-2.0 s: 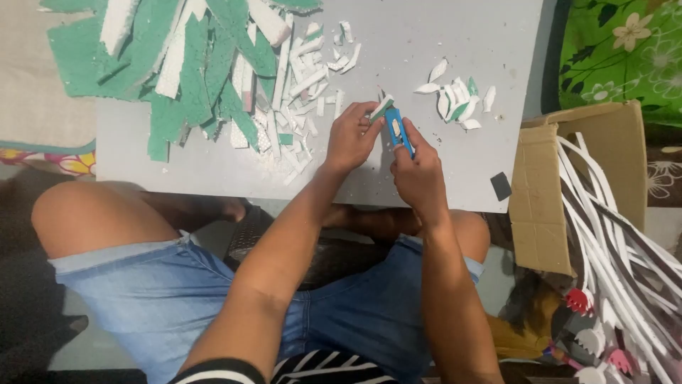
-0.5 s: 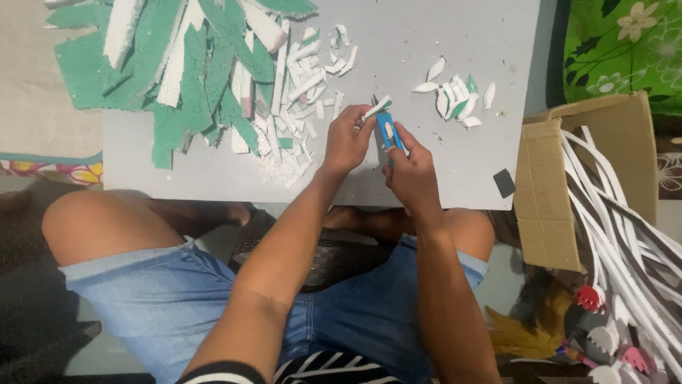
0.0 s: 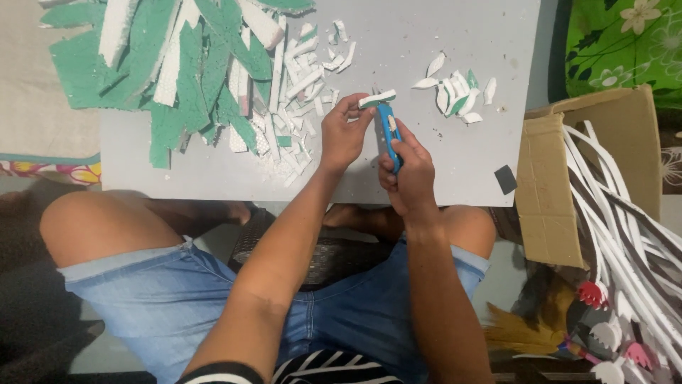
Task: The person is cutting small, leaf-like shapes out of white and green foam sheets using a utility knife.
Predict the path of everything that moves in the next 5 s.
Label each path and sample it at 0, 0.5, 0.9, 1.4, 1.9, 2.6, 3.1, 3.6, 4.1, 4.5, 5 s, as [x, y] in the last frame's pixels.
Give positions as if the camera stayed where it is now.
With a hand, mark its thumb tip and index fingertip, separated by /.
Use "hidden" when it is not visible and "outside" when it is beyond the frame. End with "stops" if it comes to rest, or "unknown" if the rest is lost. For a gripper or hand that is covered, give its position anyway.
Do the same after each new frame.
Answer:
blue utility knife: [388, 132] [383, 134] [385, 139] [390, 142] [389, 137] [386, 141] [385, 143] [384, 142] [402, 153] [387, 140] [386, 141]
right hand: [395, 141]/[396, 119] [389, 138]/[386, 120] [392, 146]/[391, 126] [397, 149]/[394, 128] [396, 143]/[390, 123] [392, 147]/[389, 129] [390, 148]/[389, 129] [390, 146]/[388, 128] [406, 177]/[414, 146] [391, 172]/[399, 133] [387, 172]/[394, 134]

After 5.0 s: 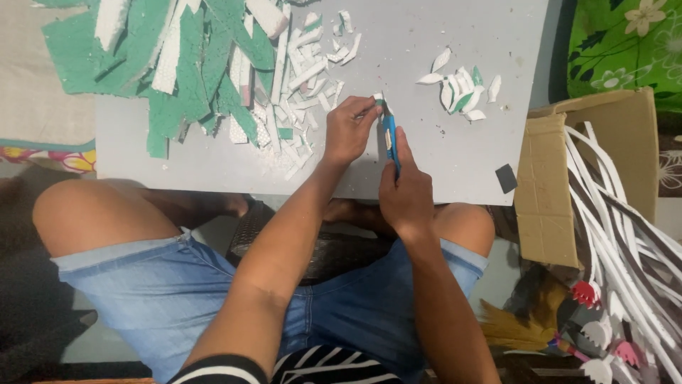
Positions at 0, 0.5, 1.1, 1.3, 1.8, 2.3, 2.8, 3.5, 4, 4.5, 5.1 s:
blue utility knife: [390, 137] [389, 137] [411, 123] [434, 108] [409, 101] [435, 111] [463, 110] [473, 117] [467, 117] [449, 109] [381, 135]
small white and green foam piece: [379, 102] [379, 104] [381, 105] [380, 106] [373, 88] [403, 121] [445, 101] hidden hidden hidden hidden
pointed green foam piece: hidden hidden hidden hidden hidden hidden hidden hidden [361, 44] [377, 104] [379, 96]
left hand: [378, 107]/[376, 101] [377, 109]/[378, 102] [379, 111]/[377, 100] [377, 107]/[369, 85] [372, 90]/[366, 76] [388, 138]/[390, 120] [343, 117]/[344, 117] [289, 22]/[279, 23] [344, 58]/[342, 35] [363, 115]/[360, 97] [359, 103]/[360, 92]
right hand: [390, 168]/[398, 130] [392, 165]/[398, 128] [406, 147]/[416, 113] [429, 129]/[425, 125] [401, 114]/[399, 109] [419, 125]/[422, 125] [440, 120]/[451, 117] [455, 122]/[458, 119] [449, 123]/[454, 121] [439, 129]/[437, 124] [382, 161]/[389, 129]

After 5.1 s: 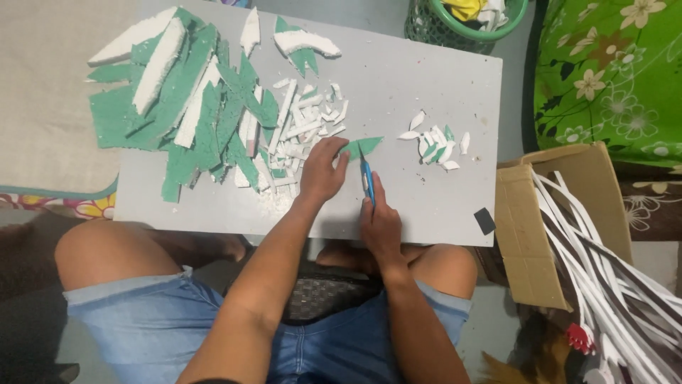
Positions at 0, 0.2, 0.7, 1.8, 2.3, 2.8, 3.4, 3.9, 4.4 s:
blue utility knife: [367, 178] [363, 177] [362, 176] [357, 169] [375, 195] [396, 180] [392, 181] [379, 181] [370, 181]
squarish green foam offcut: hidden hidden hidden hidden [338, 146] [332, 142] [324, 137] stops
left hand: [347, 152]/[348, 143] [349, 155]/[350, 146] [349, 155]/[353, 147] [348, 156]/[353, 149] [340, 154]/[341, 141] [365, 153]/[357, 137] [357, 155]/[348, 135] [354, 151]/[350, 136] [361, 152]/[356, 142]
right hand: [368, 201]/[373, 173] [365, 200]/[369, 172] [364, 199]/[370, 172] [357, 196]/[364, 166] [371, 216]/[379, 190] [391, 199]/[389, 188] [387, 198]/[387, 187] [377, 204]/[386, 177] [370, 205]/[377, 175]

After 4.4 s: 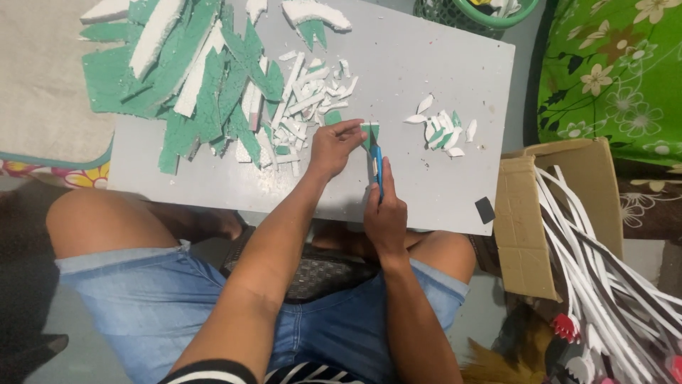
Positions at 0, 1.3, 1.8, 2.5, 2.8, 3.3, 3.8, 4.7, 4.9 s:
blue utility knife: [376, 163] [379, 148] [395, 168] [371, 167] stops
pointed green foam piece: [370, 135] [370, 138] [365, 129] [356, 126] [363, 123] stops
right hand: [375, 189]/[384, 158] [386, 166]/[389, 145] [397, 181]/[390, 173] [375, 175]/[377, 161] [381, 179]/[378, 165] [379, 176]/[374, 164] [382, 176]/[373, 163] stops

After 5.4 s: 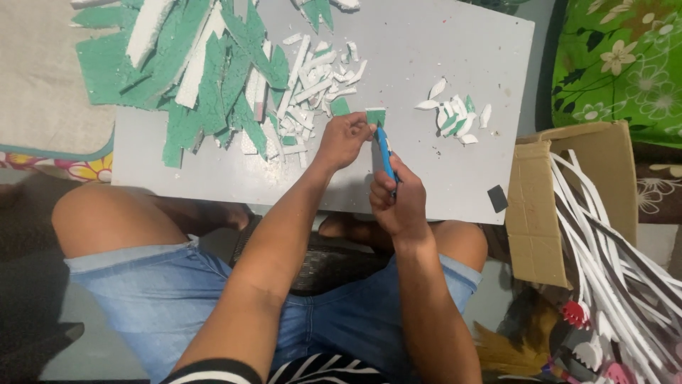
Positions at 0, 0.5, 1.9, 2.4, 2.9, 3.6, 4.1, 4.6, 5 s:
left hand: [374, 126]/[375, 121] [373, 128]/[374, 122] [374, 126]/[373, 117] [369, 122]/[369, 114] [368, 121]/[368, 113] stops
right hand: [393, 160]/[380, 146] [392, 166]/[377, 152] [401, 171]/[404, 147] [387, 174]/[390, 150] [384, 171]/[388, 147] [384, 166]/[388, 144] [390, 167]/[390, 149] stops

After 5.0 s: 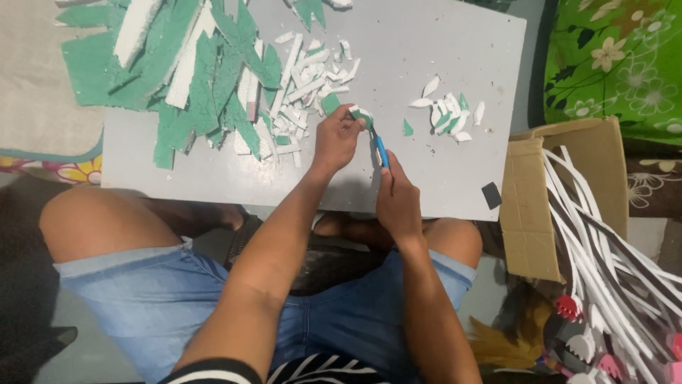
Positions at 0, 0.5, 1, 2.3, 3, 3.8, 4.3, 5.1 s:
blue utility knife: [382, 150] [379, 145] [412, 156] [397, 143] [387, 147] stops
pointed green foam piece: [361, 115] [363, 119] [359, 118] [386, 113] [374, 114] stops
left hand: [359, 120]/[357, 111] [364, 123]/[363, 114] [360, 123]/[358, 105] [385, 117]/[381, 106] [373, 118]/[369, 111] stops
right hand: [387, 171]/[386, 152] [383, 165]/[382, 146] [410, 173]/[409, 162] [397, 158]/[406, 145] [385, 165]/[397, 142] [384, 166]/[392, 140] [388, 170]/[392, 139] [391, 171]/[393, 142]

